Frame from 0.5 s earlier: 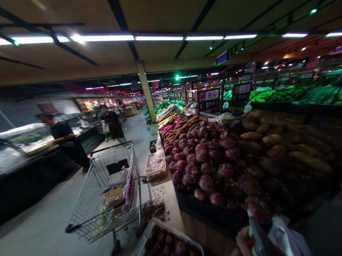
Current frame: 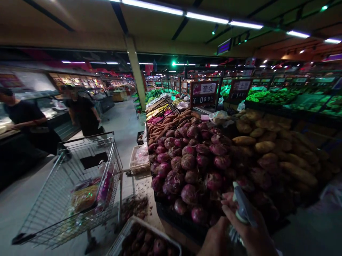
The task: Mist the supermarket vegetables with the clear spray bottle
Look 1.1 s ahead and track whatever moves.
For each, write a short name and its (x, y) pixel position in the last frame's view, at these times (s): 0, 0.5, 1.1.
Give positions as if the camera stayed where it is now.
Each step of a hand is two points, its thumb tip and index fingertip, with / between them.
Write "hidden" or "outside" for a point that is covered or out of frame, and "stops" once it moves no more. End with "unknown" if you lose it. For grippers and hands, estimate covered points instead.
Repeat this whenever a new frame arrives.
clear spray bottle: (240, 219) (235, 206) (230, 212)
left hand: outside/(238, 216) (259, 246)/(234, 200) (253, 234)/(228, 206)
right hand: (224, 206)/(225, 200) (220, 190)/(220, 189) (212, 196)/(214, 196)

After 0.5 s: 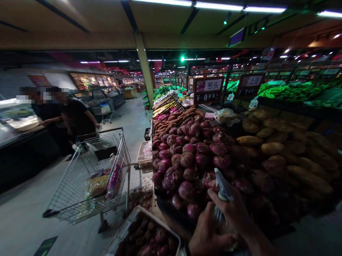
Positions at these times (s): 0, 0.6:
clear spray bottle: (223, 205) (218, 210)
left hand: (242, 245)/(225, 199) (237, 233)/(219, 204)
right hand: (210, 189)/(211, 187) (201, 193)/(204, 194)

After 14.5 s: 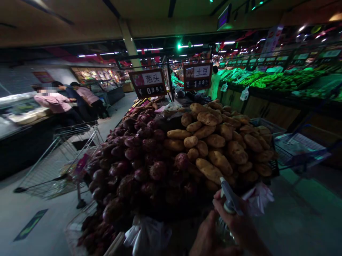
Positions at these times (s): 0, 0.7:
clear spray bottle: (227, 217) (205, 223)
right hand: (215, 200)/(216, 196) (192, 214)/(190, 203)

